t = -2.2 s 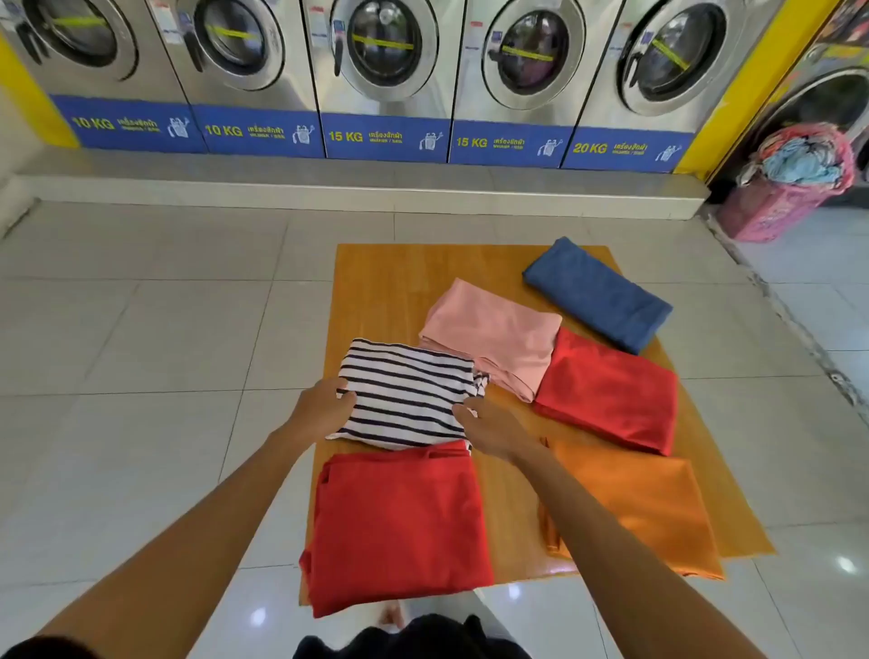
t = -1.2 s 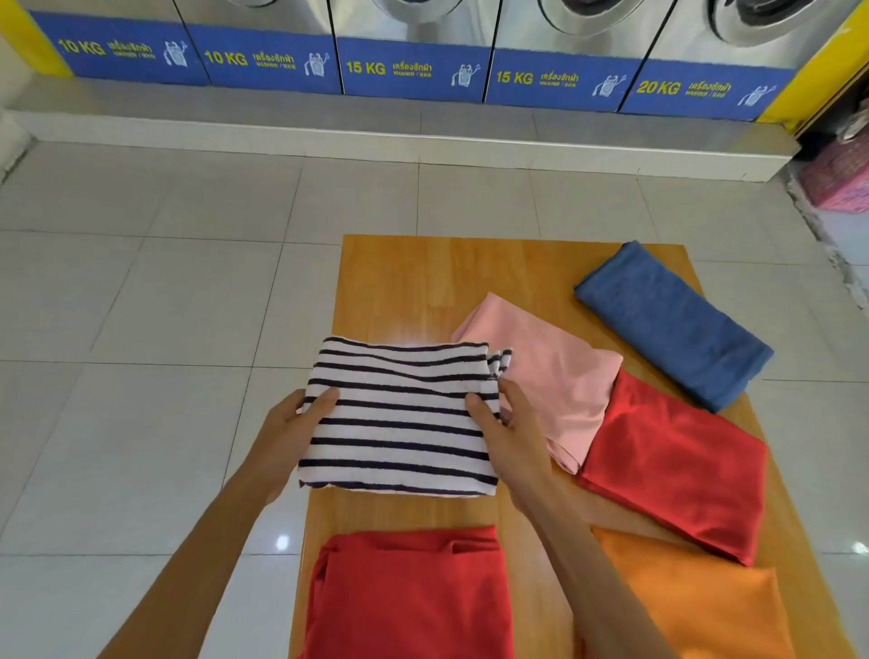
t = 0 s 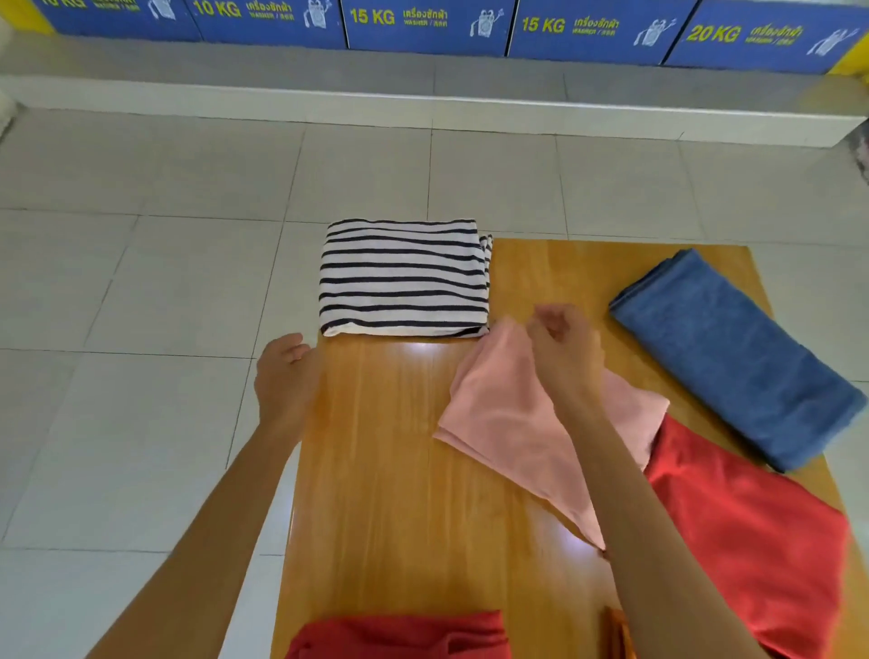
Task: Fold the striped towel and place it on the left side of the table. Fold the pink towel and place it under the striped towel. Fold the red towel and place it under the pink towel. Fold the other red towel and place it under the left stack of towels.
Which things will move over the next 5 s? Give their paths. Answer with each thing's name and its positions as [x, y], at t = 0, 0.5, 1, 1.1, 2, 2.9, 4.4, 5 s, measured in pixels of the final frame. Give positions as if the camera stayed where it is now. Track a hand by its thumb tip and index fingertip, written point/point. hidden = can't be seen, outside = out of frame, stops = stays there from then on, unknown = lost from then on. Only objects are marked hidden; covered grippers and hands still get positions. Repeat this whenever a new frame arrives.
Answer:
pink towel: [536, 428] [548, 432] [415, 441] [402, 420] [398, 410] stops
red towel: [402, 639] [402, 639] [402, 639] [402, 639] [402, 639] [391, 528] [376, 616] [376, 616]
left hand: [313, 352]/[303, 333] [505, 373]/[468, 377] [344, 405]/[349, 414] [324, 381]/[333, 404] outside/[266, 649] [293, 538]/[289, 528] outside [731, 545]/[653, 514]
right hand: [537, 320]/[539, 307] [602, 438]/[656, 454] [485, 412]/[507, 412] [466, 383]/[492, 384] [541, 623]/[548, 620] [453, 518]/[459, 518] outside outside/[850, 591]

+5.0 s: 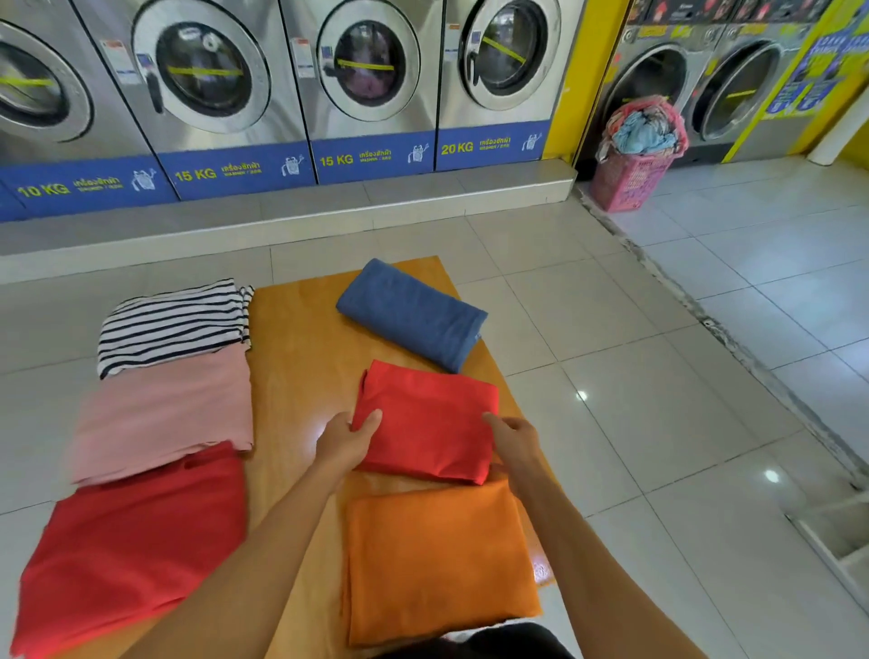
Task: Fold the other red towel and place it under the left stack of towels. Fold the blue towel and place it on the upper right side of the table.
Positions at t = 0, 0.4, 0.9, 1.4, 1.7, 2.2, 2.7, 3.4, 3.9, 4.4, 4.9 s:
red towel: [426, 421] [419, 435] [249, 573] outside outside outside outside stops
blue towel: [411, 314] [411, 314] [411, 314] [411, 314] [411, 314] [411, 314] [411, 314] [417, 306] [397, 307] [316, 294] [313, 289]
left hand: [380, 407]/[365, 422] [378, 416]/[368, 433] [173, 584]/[181, 578] outside outside outside [187, 468]/[201, 444] [363, 294]/[359, 283] [336, 288]/[328, 302] [248, 292]/[247, 312] [251, 301]/[234, 296]
right hand: [481, 413]/[490, 424] [446, 401]/[451, 416] [309, 536]/[307, 534] [196, 634]/[223, 617] [216, 622]/[232, 601] [225, 602]/[226, 587] [274, 465]/[267, 458] [444, 316]/[484, 329] [434, 290]/[442, 302] [346, 268]/[366, 282] [375, 286]/[391, 296]

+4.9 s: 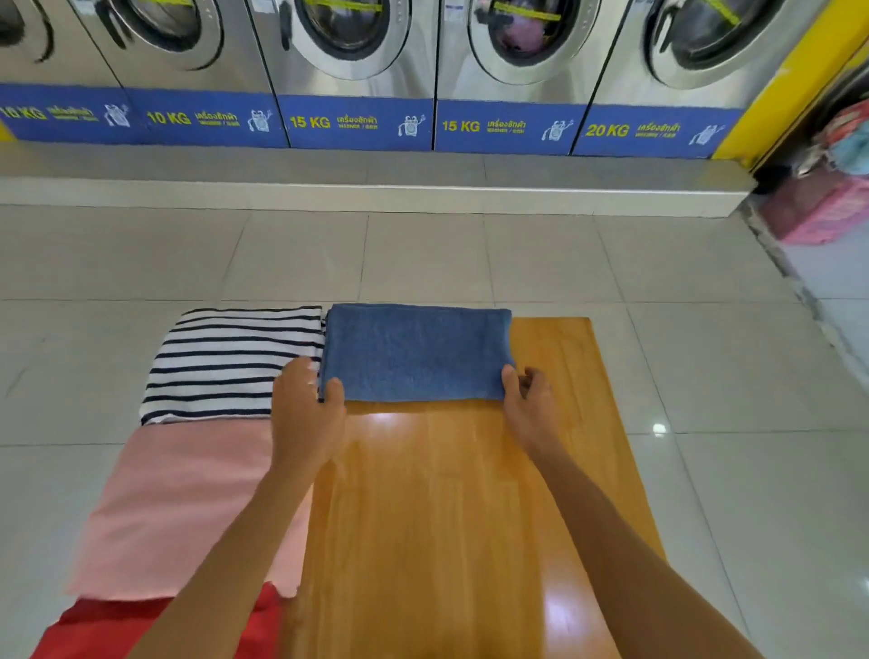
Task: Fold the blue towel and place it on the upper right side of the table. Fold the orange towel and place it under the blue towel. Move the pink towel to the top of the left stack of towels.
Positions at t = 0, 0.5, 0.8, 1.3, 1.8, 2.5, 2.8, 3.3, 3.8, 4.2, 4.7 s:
pink towel: [187, 505] [187, 505] [187, 505] [187, 505] [187, 505] [187, 505] [206, 507] [199, 506] [151, 485] [143, 342] [194, 348]
orange towel: hidden outside outside [420, 554] [420, 458] stops
left hand: [334, 376]/[314, 359] outside outside [332, 511]/[334, 515] [343, 448]/[329, 420] [100, 523]/[88, 487] [75, 493]/[76, 500] [142, 467]/[134, 500] [81, 441]/[88, 476] [77, 283]/[73, 332] [156, 310]/[151, 344]
right hand: [503, 369]/[517, 376] outside outside [497, 489]/[516, 531] [498, 426]/[500, 429] [298, 510]/[317, 521] [273, 507]/[282, 532] [254, 452]/[297, 465] [253, 430]/[280, 447] [251, 292]/[275, 321] [285, 312]/[318, 323]

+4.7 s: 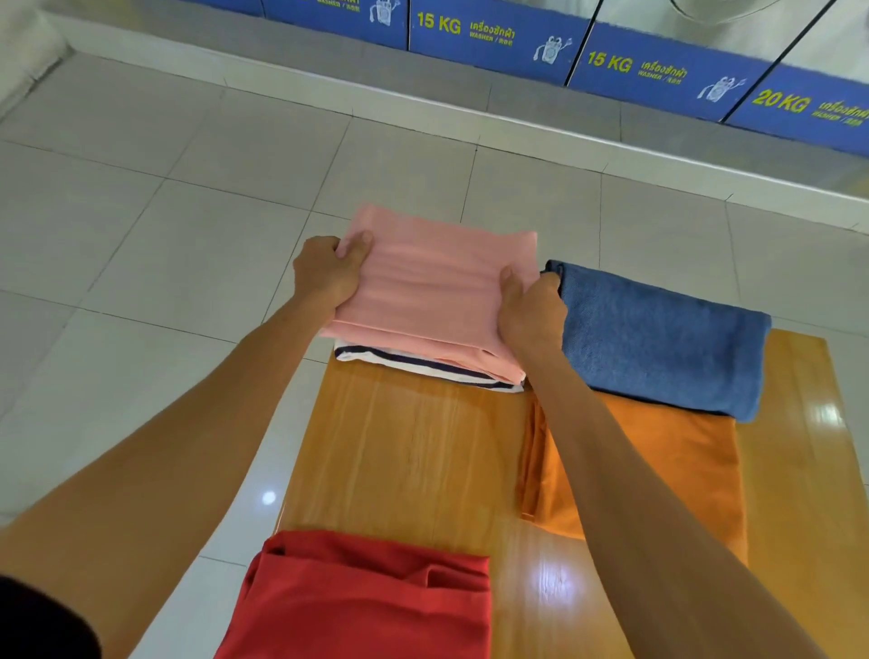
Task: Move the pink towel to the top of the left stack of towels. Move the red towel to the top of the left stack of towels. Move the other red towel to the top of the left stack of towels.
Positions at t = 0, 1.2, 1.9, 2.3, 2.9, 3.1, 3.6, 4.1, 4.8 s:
pink towel: [434, 289] [441, 366] stops
red towel: [364, 602] outside [410, 455] [446, 250] [443, 269] [441, 284] [436, 292] [436, 289] [432, 346]
left hand: [368, 228]/[352, 266] [303, 606]/[250, 617] [325, 353]/[295, 416] [395, 165]/[364, 215] [400, 199]/[357, 231] [396, 222]/[359, 257] [389, 231]/[351, 264] [386, 224]/[355, 262] [216, 639]/[229, 624]
right hand: [514, 265]/[533, 283] [434, 617]/[455, 630] [524, 391]/[528, 445] [539, 206]/[538, 241] [530, 230]/[538, 261] [523, 244]/[533, 271] [520, 255]/[524, 278] [519, 251]/[530, 274] [515, 651]/[525, 619]

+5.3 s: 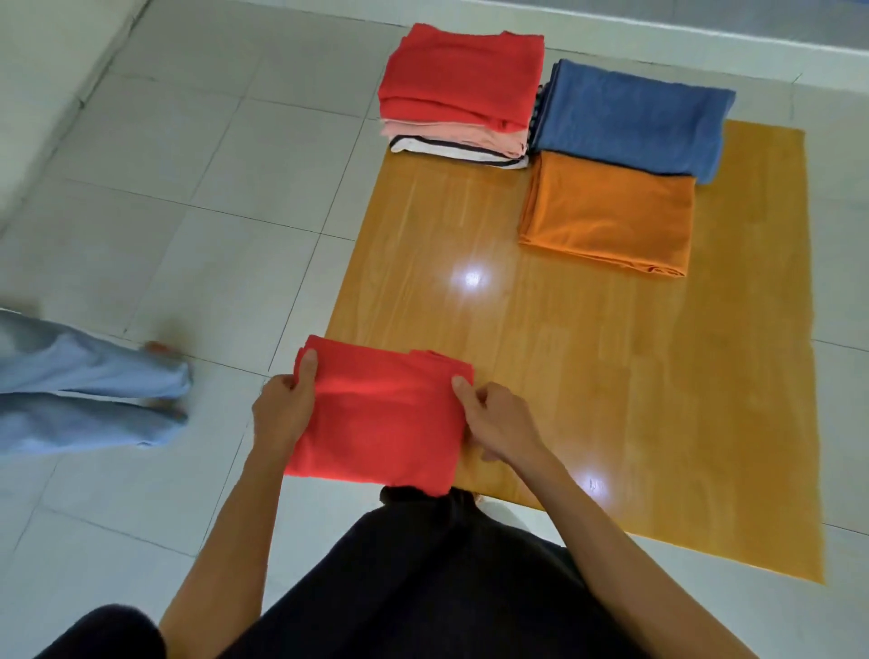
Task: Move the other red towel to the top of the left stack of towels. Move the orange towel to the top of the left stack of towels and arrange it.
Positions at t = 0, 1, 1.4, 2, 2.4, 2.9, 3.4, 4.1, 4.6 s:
red towel: [380, 414] [413, 272] [446, 63] [465, 62] [465, 63] [465, 44] stops
orange towel: [607, 213] [607, 213] [607, 213] [607, 213] [607, 213] [607, 213] [607, 213] [563, 241] [494, 108]
left hand: [309, 352]/[310, 388] [351, 208]/[352, 236] outside/[382, 24] [415, 13]/[403, 42] [416, 15]/[402, 45] outside [529, 159]/[527, 178] [518, 185]/[498, 220] [427, 31]/[422, 78]
right hand: [454, 374]/[470, 411] [487, 238]/[488, 256] [526, 21]/[525, 59] [528, 30]/[536, 58] [525, 36]/[535, 60] [555, 55]/[554, 86] [665, 151]/[662, 173] [630, 220]/[621, 248] [588, 75]/[581, 124]

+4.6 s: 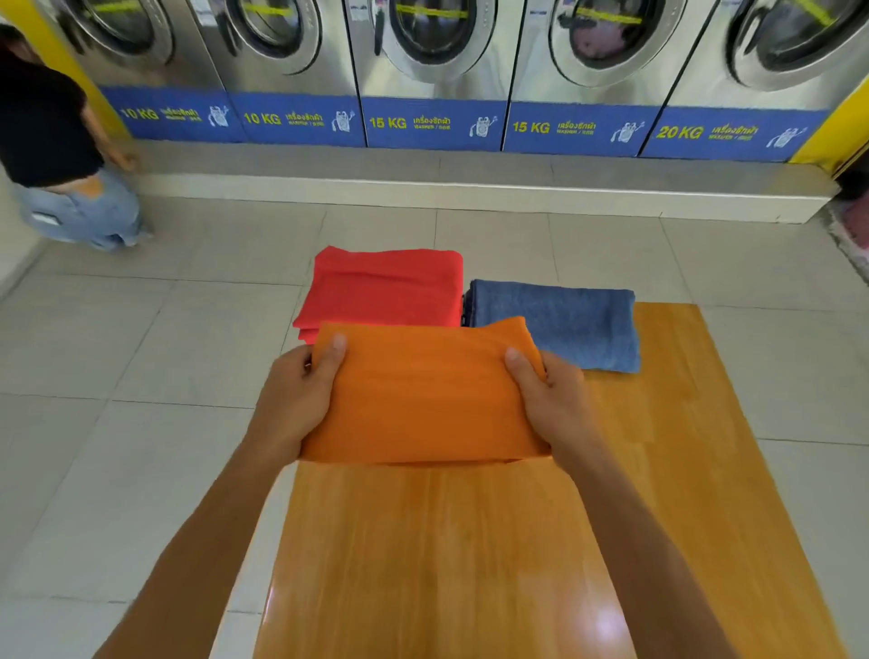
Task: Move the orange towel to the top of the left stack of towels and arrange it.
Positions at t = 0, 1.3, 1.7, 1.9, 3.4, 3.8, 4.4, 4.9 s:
orange towel: [424, 391] [379, 283] [374, 284] [374, 284] [375, 296] [385, 307] [375, 298] [365, 290]
left hand: [343, 332]/[345, 358] [323, 256]/[305, 266] [379, 272]/[376, 246] [381, 283]/[378, 248] [318, 246]/[311, 270] [324, 253]/[320, 272] [321, 253]/[322, 274] [303, 300]/[297, 315]
right hand: [510, 346]/[513, 383] [456, 265]/[468, 276] [387, 261]/[398, 241] [415, 282]/[444, 259] [344, 283]/[367, 256] [327, 294]/[367, 262] [333, 283]/[367, 259] [335, 283]/[369, 261]

